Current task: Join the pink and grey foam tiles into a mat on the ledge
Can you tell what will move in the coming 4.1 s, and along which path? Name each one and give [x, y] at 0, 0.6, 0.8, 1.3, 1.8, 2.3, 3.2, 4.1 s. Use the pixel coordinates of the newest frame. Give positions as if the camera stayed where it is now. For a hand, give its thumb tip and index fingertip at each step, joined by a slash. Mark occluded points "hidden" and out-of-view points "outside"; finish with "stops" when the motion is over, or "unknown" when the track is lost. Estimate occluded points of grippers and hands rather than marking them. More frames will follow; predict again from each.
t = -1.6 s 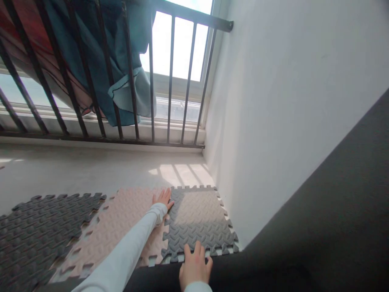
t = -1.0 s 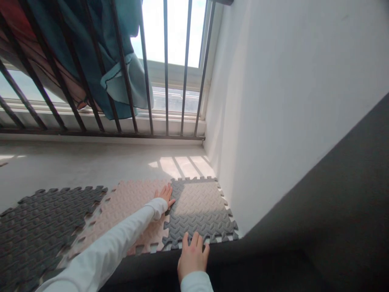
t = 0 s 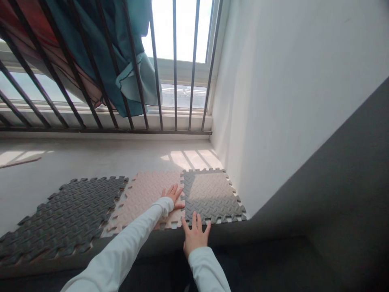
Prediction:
dark grey foam tile: [74, 212] [74, 212] [74, 212] [74, 212] [72, 211] [88, 208] [150, 194] [156, 176]
left hand: [184, 205]/[182, 189] [97, 245]/[101, 222] [112, 236]/[111, 219] [127, 232]/[131, 218] [91, 243]/[109, 226] [116, 218]/[123, 209] [139, 222]/[150, 210] [148, 193]/[140, 181]
right hand: [184, 236]/[182, 218] [188, 232]/[182, 217] [185, 235]/[179, 217] [180, 228]/[179, 217] [177, 226]/[178, 217] [178, 235]/[178, 216] [180, 231]/[184, 207] [211, 212]/[215, 198]

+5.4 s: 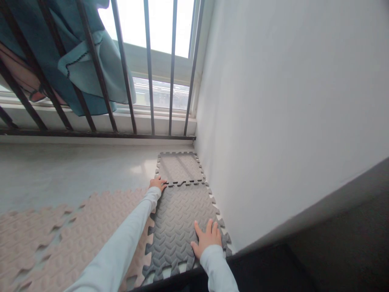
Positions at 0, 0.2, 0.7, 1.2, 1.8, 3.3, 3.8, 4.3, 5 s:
pink foam tile: [21, 243] [21, 243] [21, 243] [21, 243] [21, 243] hidden hidden [90, 163] [132, 171]
left hand: [165, 185]/[165, 181] [165, 186]/[166, 182] [175, 195]/[173, 187] [188, 192]/[183, 182] [202, 192]/[199, 183] unknown
right hand: [189, 245]/[195, 222] [190, 244]/[195, 222] [190, 244]/[194, 222] [191, 244]/[194, 221] [189, 242]/[194, 221] [195, 237]/[196, 220] [186, 229]/[190, 215] [183, 209]/[191, 191] [181, 211]/[192, 192]

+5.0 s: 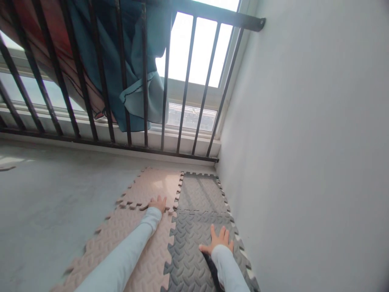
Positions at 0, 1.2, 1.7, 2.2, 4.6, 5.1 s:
left hand: [162, 205]/[166, 198] [164, 207]/[167, 199] [173, 216]/[175, 207] unknown

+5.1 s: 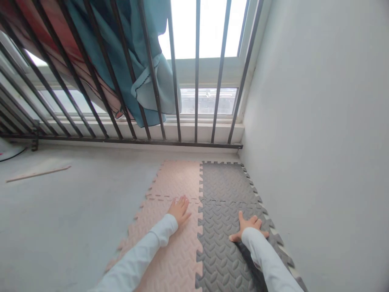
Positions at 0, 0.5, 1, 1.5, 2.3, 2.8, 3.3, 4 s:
left hand: [189, 214]/[188, 202] [176, 209]/[170, 198] [153, 206]/[152, 197] [158, 206]/[156, 197] [159, 208]/[157, 197] [160, 209]/[157, 196] [184, 212]/[185, 200] [199, 213]/[196, 200]

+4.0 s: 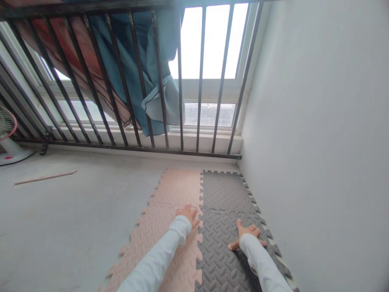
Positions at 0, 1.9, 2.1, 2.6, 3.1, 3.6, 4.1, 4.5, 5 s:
left hand: [199, 222]/[197, 209] [201, 230]/[198, 210] [200, 230]/[198, 211] [201, 230]/[198, 210] [200, 230]/[198, 210] [199, 229]/[197, 210] [196, 247]/[193, 218] [175, 264]/[169, 225] [178, 269]/[173, 227]

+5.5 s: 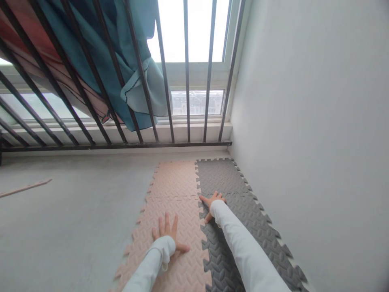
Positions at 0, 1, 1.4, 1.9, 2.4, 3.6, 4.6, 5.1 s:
right hand: [201, 221]/[203, 195] [222, 206]/[224, 195] [228, 202]/[234, 192] [236, 201]/[246, 193] [200, 274]/[202, 253] [224, 281]/[227, 255] [214, 232]/[210, 197] [201, 220]/[202, 194]

